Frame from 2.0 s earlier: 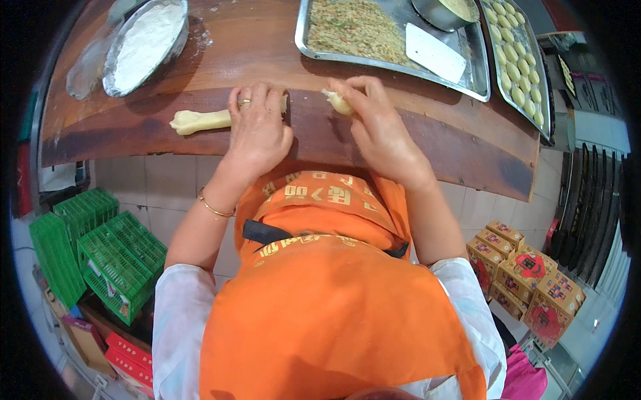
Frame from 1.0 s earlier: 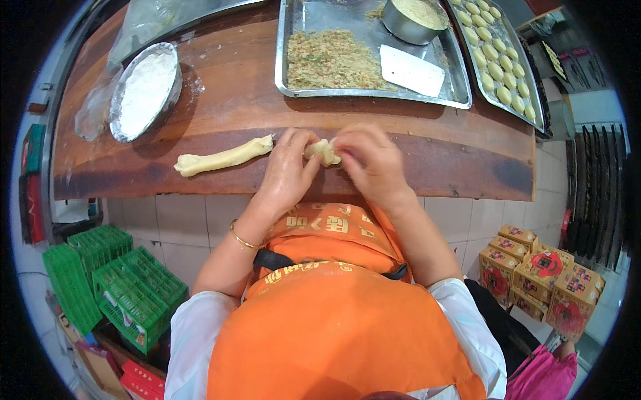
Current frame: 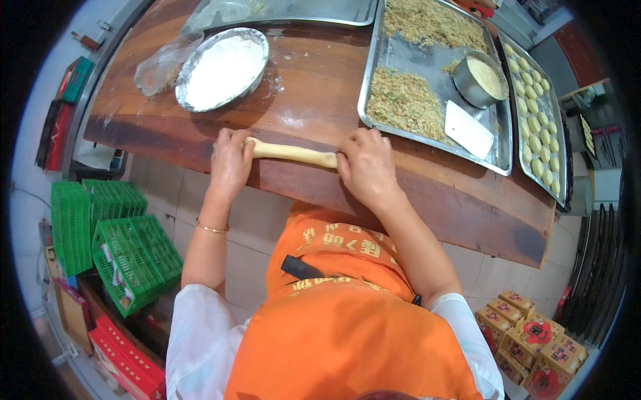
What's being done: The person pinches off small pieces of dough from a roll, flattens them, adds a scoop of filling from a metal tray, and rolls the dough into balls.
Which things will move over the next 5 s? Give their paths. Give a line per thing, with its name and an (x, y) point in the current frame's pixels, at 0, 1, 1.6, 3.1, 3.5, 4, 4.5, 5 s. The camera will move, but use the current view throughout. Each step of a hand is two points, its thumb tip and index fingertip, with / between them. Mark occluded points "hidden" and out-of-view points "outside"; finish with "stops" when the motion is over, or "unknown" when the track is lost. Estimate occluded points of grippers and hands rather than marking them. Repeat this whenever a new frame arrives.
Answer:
left hand: (247, 140)/(245, 132) (407, 165)/(435, 145) (357, 163)/(368, 134) (334, 157)/(343, 125) (403, 151)/(433, 129) (410, 178)/(435, 155) (416, 193)/(435, 163) (415, 194)/(434, 164)
right hand: (347, 155)/(350, 150) (456, 194)/(454, 191) (433, 211)/(431, 206) (378, 176)/(380, 169) (429, 183)/(422, 177) (438, 189)/(439, 182) (427, 133)/(435, 122) (390, 122)/(392, 87)

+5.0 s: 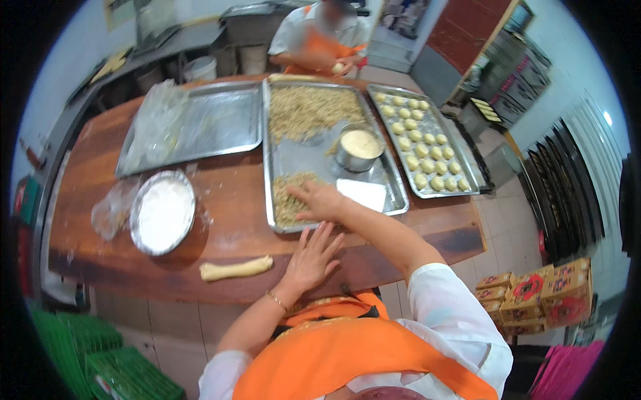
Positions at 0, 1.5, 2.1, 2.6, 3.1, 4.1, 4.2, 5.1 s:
dough piece for a round filled pastry: hidden hidden hidden hidden (313, 270) (310, 204) (307, 199) (303, 199)
portion of crumbly filling: hidden hidden (329, 190) (327, 190) (326, 181) hidden hidden (306, 202)
left hand: (339, 263)/(343, 235) (334, 261)/(341, 237) (340, 259)/(339, 235) (329, 264)/(326, 245) (312, 263)/(308, 256) (301, 189)/(306, 185) (308, 189)/(313, 187) (288, 182)/(302, 180)
right hand: (300, 217)/(292, 188) (304, 171)/(297, 171) (334, 160)/(327, 174) (322, 169)/(316, 171) (333, 158)/(321, 167) (312, 204)/(306, 186) (313, 205)/(311, 190) (309, 195)/(308, 187)

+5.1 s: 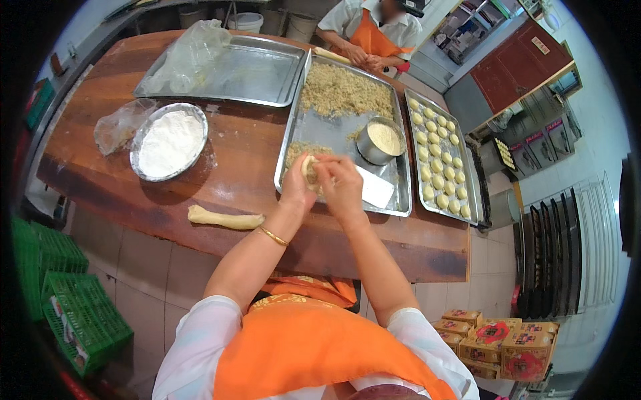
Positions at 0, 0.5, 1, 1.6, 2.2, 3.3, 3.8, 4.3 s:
dough piece for a round filled pastry: (312, 169) (321, 171) (321, 170) (322, 176) (322, 185) (357, 198) (338, 195) (343, 202)
left hand: (301, 149)/(316, 151) (304, 149)/(314, 154) (307, 146)/(318, 156) (311, 161)/(323, 160) (316, 165)/(325, 164) (338, 179)/(353, 180) (318, 181)/(332, 187) (326, 184)/(340, 186)
right hand: (321, 166)/(322, 158) (332, 164)/(337, 143) (332, 164)/(327, 147) (323, 175)/(325, 152) (318, 187)/(316, 162) (346, 188)/(337, 175) (339, 190)/(322, 180) (349, 198)/(332, 177)

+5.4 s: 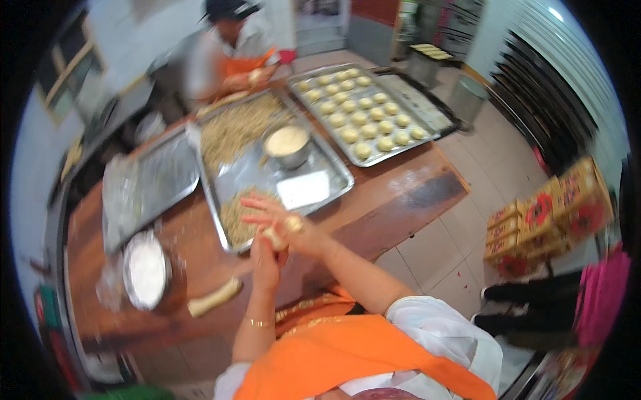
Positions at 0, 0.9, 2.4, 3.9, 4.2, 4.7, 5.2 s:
dough piece for a round filled pastry: (274, 238) (264, 238) (255, 240) (271, 277) (272, 278) (273, 279) (265, 281)
small dough scrap: (292, 224) (284, 221) (276, 225) (291, 264) stops
left hand: (258, 233)/(277, 226) (263, 237)/(277, 222) (241, 229)/(261, 223) (265, 271)/(261, 257) (264, 244)/(245, 225) (268, 249)/(254, 225) (259, 219)/(251, 199)
right hand: (274, 222)/(250, 224) (273, 209)/(248, 225) (276, 229)/(273, 225) (303, 259)/(291, 248) (316, 251)/(308, 243) (308, 254)/(300, 240) (276, 217)/(263, 204)

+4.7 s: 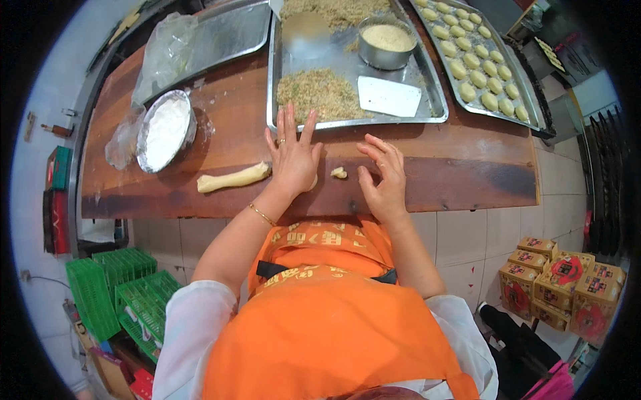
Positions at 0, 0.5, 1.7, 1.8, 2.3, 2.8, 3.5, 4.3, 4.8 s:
dough piece for a round filled pastry: (309, 180) (300, 180) (303, 178) (303, 177) (308, 173) (354, 182) (460, 163) stops
left hand: (317, 144)/(313, 110) (323, 104)/(323, 76) (315, 189)/(309, 155) (315, 189)/(308, 155) (301, 168)/(310, 156) (351, 179)/(357, 165) (296, 179)/(300, 170) (248, 181)/(251, 176) (249, 193)/(243, 178)
right hand: (364, 169)/(363, 149) (348, 107)/(338, 85) (343, 179)/(334, 171) (346, 181)/(336, 173) (330, 191)/(328, 164) (350, 199)/(354, 165) (449, 164)/(459, 154) (395, 153)/(399, 149) (310, 151)/(305, 138)

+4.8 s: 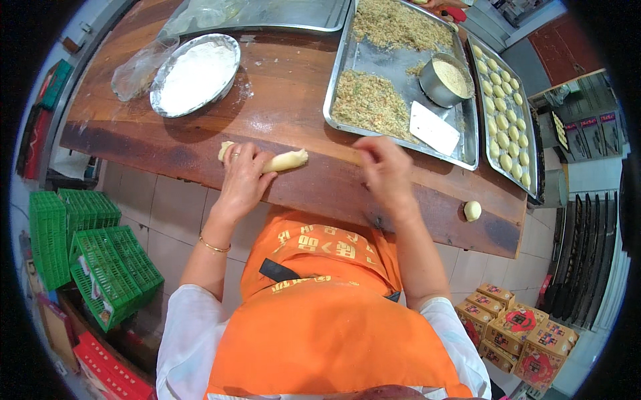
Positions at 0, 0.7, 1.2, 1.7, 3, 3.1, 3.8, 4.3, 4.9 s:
long dough roll: (263, 160) (283, 164) (284, 166) (274, 164) (276, 167) (276, 167) (280, 167) (283, 161) (284, 167)
oblong lump of dough: hidden hidden hidden (337, 170) (351, 187) (352, 188) (354, 182) (354, 182) hidden
left hand: (270, 176)/(270, 158) (295, 170)/(298, 165) (295, 172)/(298, 163) (297, 171)/(297, 156) (339, 176)/(342, 169) (339, 180)/(345, 173) (287, 175)/(295, 153) (284, 168)/(291, 158) (307, 171)/(308, 167)
right hand: (359, 157)/(360, 143) (304, 177)/(309, 168) (304, 178)/(307, 166) (338, 169)/(323, 167) (385, 190)/(382, 174) (387, 190)/(384, 175) (393, 204)/(392, 194) (295, 174)/(299, 151) (320, 168)/(317, 162)

